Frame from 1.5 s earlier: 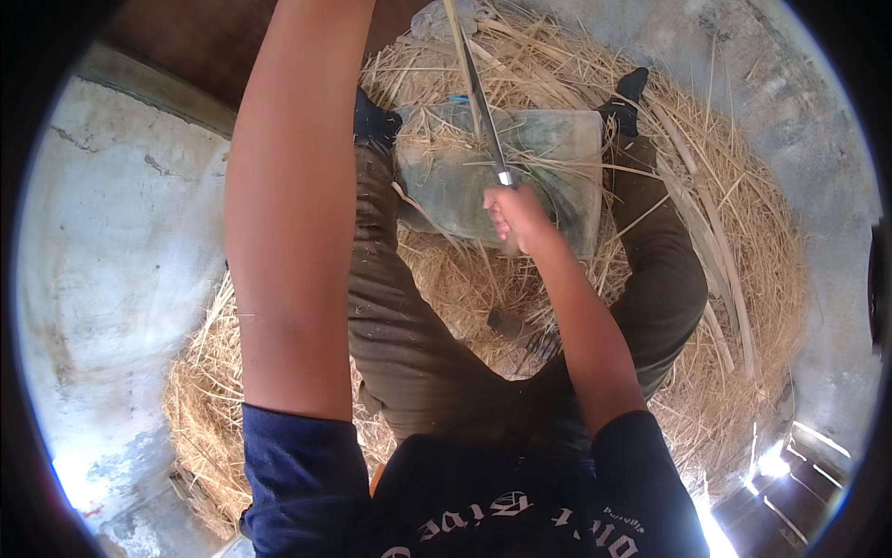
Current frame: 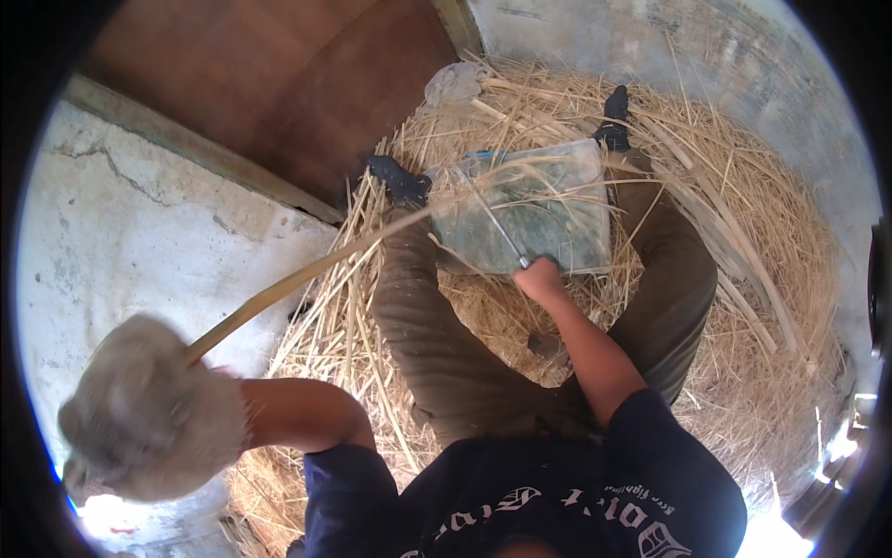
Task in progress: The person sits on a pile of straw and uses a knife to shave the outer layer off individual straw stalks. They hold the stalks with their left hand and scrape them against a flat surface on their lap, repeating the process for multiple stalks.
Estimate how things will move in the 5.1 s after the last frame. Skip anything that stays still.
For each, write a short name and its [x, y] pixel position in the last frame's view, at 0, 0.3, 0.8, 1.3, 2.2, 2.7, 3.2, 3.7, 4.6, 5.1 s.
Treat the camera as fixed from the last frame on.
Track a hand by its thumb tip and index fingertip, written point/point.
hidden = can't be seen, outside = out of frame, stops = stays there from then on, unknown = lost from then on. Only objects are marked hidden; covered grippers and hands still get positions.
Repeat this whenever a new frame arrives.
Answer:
long steel knife: [503, 233] [488, 242] [488, 220] [493, 174] [575, 177] [566, 174] [525, 166] [486, 222] [507, 200] [506, 246]
long pale straw stalk: [258, 304] [243, 291] [267, 367] [236, 312] [249, 153] [223, 164] [217, 170] [182, 125] [347, 170] [363, 179]
left hand: [69, 449]/[133, 459] [78, 404]/[145, 391] unknown
right hand: [518, 271]/[527, 271] [496, 286]/[504, 290] [500, 247]/[510, 246] [492, 233]/[500, 245] [484, 268]/[502, 290] [471, 271]/[485, 290] [480, 272]/[488, 289] [489, 289]/[505, 294] [512, 267]/[532, 275] [516, 294]/[527, 298]

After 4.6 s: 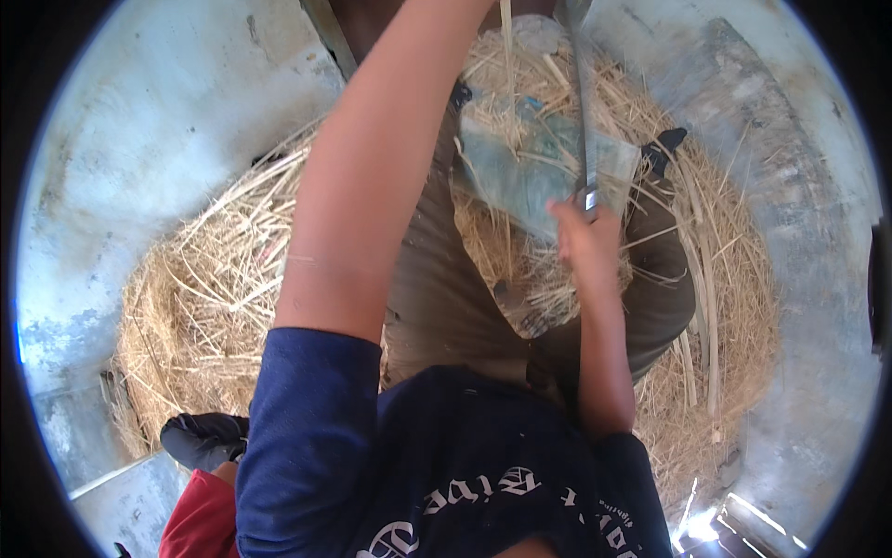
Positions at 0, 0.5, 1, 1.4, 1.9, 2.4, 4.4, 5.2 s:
long steel knife: [587, 146] [530, 187] [542, 195] [598, 136] [528, 193] [534, 196] [633, 141] [603, 138]
long pale straw stalk: [506, 21] [515, 39] [517, 17] [516, 22] [526, 28] [535, 29] [541, 3] [504, 8]
right hand: [554, 203]/[570, 220] [516, 233]/[524, 242] [522, 212]/[526, 219] [541, 194]/[551, 208] [511, 225]/[522, 235] [523, 222]/[529, 230] [587, 188]/[589, 208] [560, 201]/[566, 214]

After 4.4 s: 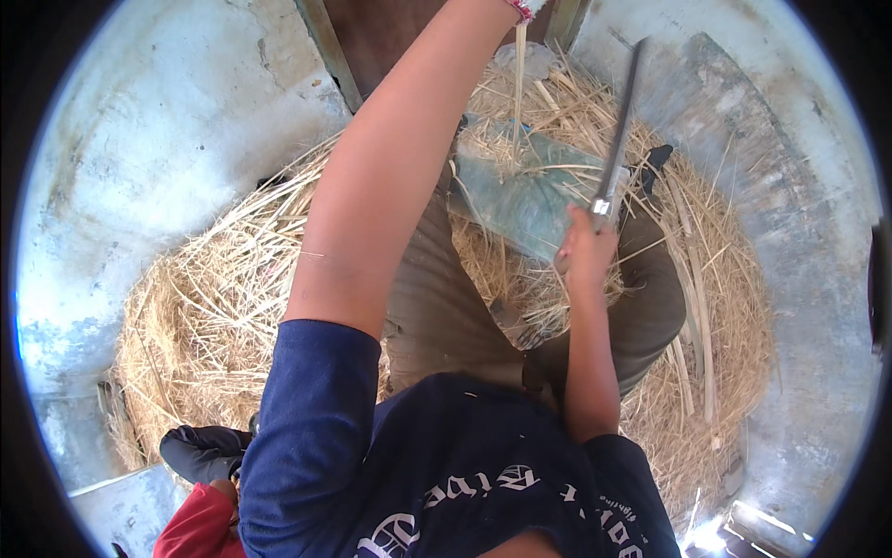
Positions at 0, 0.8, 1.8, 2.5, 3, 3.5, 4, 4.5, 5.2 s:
long steel knife: [615, 160] [587, 160] [526, 222] [516, 231] [515, 220] [607, 180] [689, 216] [705, 225] [634, 192]
long pale straw stalk: [521, 42] [490, 46] [497, 41] [506, 57] [358, 86] [398, 147] [545, 212] [549, 183] [414, 78]
right hand: [573, 207]/[576, 226] [549, 221]/[554, 233] [518, 236]/[516, 247] [501, 269]/[505, 274] [499, 254]/[502, 261] [575, 200]/[566, 212] [654, 209]/[643, 202] [684, 218]/[656, 209] [599, 208]/[595, 223]

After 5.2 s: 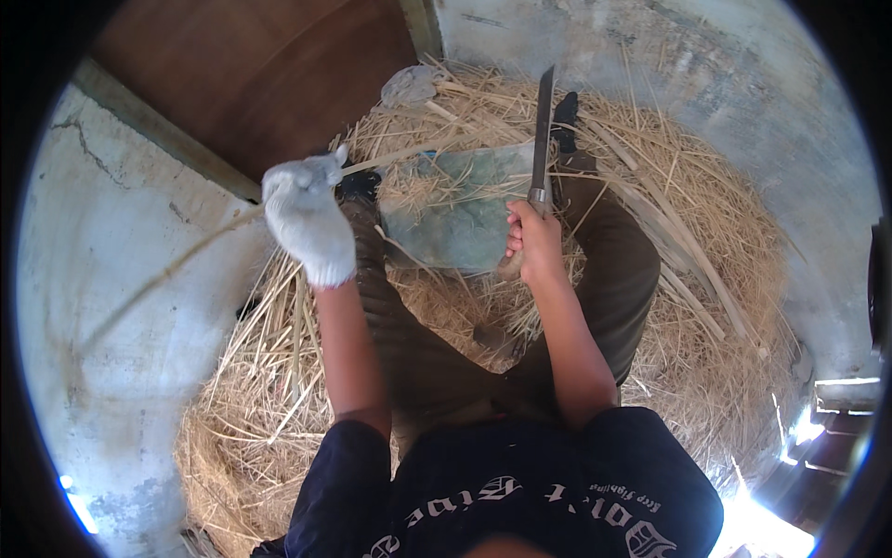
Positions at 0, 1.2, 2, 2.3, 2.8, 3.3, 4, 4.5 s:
long steel knife: [539, 167] [473, 231] [513, 173] [483, 258] [473, 250] [511, 212] [476, 253] [472, 251]
long pale straw stalk: [258, 212] [366, 91] [368, 94] [373, 79] [381, 81] [351, 100] [338, 107] [287, 126]
left hand: [285, 176]/[305, 186] [366, 81]/[389, 118] [380, 89]/[405, 110] [384, 82]/[403, 98] [385, 81]/[406, 102] [361, 96]/[382, 123] [345, 107]/[370, 129] [309, 139]/[342, 146]
right hand: [512, 203]/[517, 219] [479, 273]/[487, 285] [488, 243]/[495, 259] [490, 291]/[496, 302] [483, 291]/[495, 299] [479, 268]/[483, 278] [481, 285]/[486, 291] [471, 290]/[480, 298]

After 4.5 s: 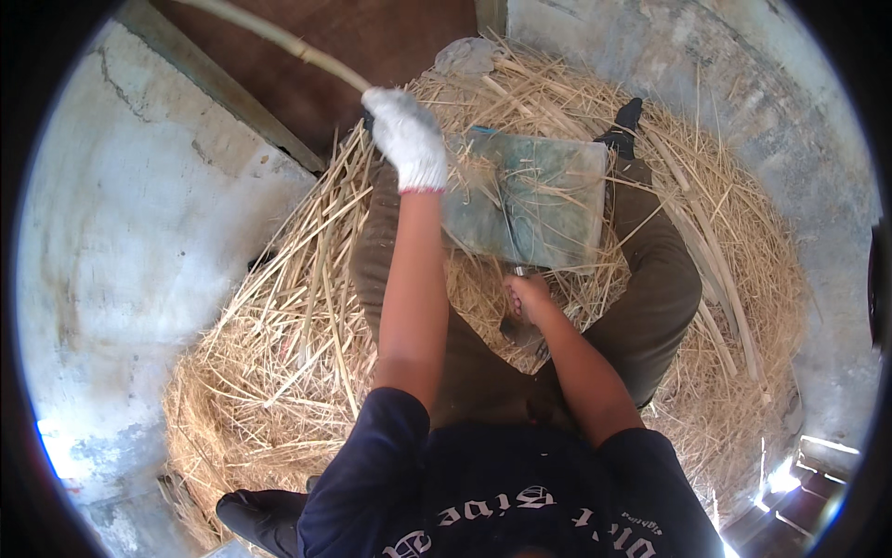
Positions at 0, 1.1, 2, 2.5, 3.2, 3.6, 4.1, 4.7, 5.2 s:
long steel knife: [511, 240] [524, 201] [516, 228] [562, 200] [552, 194] [509, 244] [543, 193] [577, 191] [558, 184]
long pale straw stalk: [341, 73] [307, 135] [358, 67] [300, 131] [316, 125] [330, 99] [299, 161] [292, 146] [297, 150]
left hand: [365, 91]/[401, 105] [363, 147]/[419, 154] [443, 116]/[466, 135] [386, 141]/[418, 150] [400, 147]/[436, 152] [412, 142]/[442, 158] [365, 161]/[403, 188] stops
right hand: [503, 280]/[512, 289] [506, 255]/[515, 273] [501, 268]/[507, 282] [506, 255]/[511, 267] [524, 258]/[529, 269] [513, 284]/[520, 291] [522, 254]/[527, 265] [524, 256]/[526, 267] [516, 254]/[520, 268]

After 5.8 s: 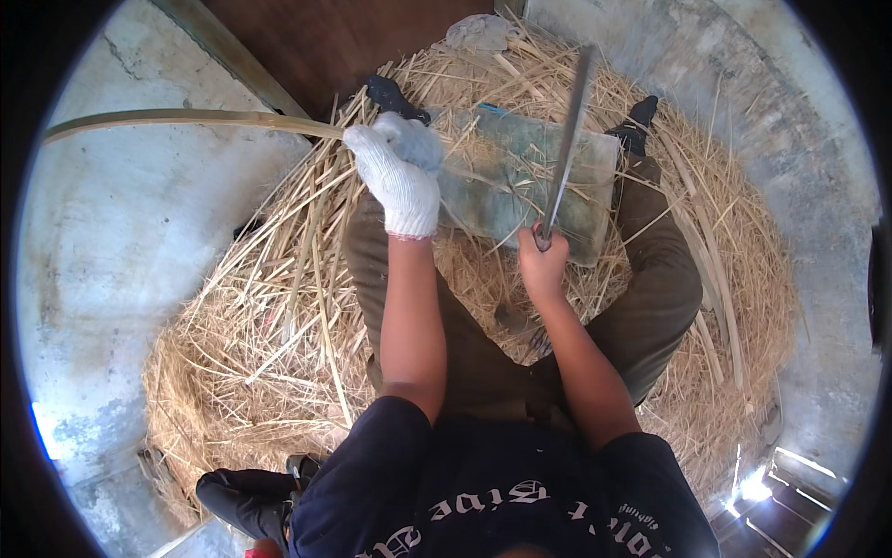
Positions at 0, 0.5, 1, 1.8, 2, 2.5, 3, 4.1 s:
long steel knife: [560, 174] [513, 206] [519, 218] [543, 211] [540, 204] [525, 207] [530, 215] [525, 219]
long pale straw stalk: [279, 123] [267, 146] [264, 131] [228, 205] [293, 94] [322, 95] [322, 80] [308, 77]
left hand: [332, 137]/[395, 158] [320, 146]/[377, 160] [344, 133]/[396, 154] [247, 209]/[341, 181] [396, 101]/[423, 106] [446, 97]/[461, 111] [427, 96]/[448, 108] [447, 103]/[466, 116]
right hand: [520, 236]/[524, 251] [507, 252]/[513, 265] [514, 257]/[520, 266] [521, 252]/[522, 263] [520, 246]/[521, 258] [518, 255]/[522, 266] [515, 245]/[519, 255] [517, 254]/[522, 261]

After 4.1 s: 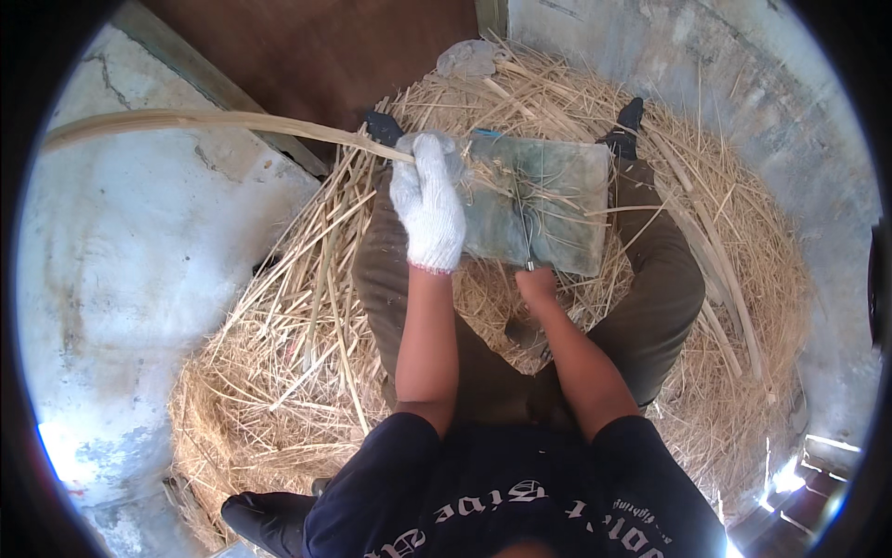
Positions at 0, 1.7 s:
long steel knife: [525, 234] [472, 205]
long pale straw stalk: [300, 128] [296, 164]
left hand: [423, 137]/[443, 145] [370, 139]/[403, 150]
right hand: [521, 268]/[527, 275] [491, 263]/[497, 267]

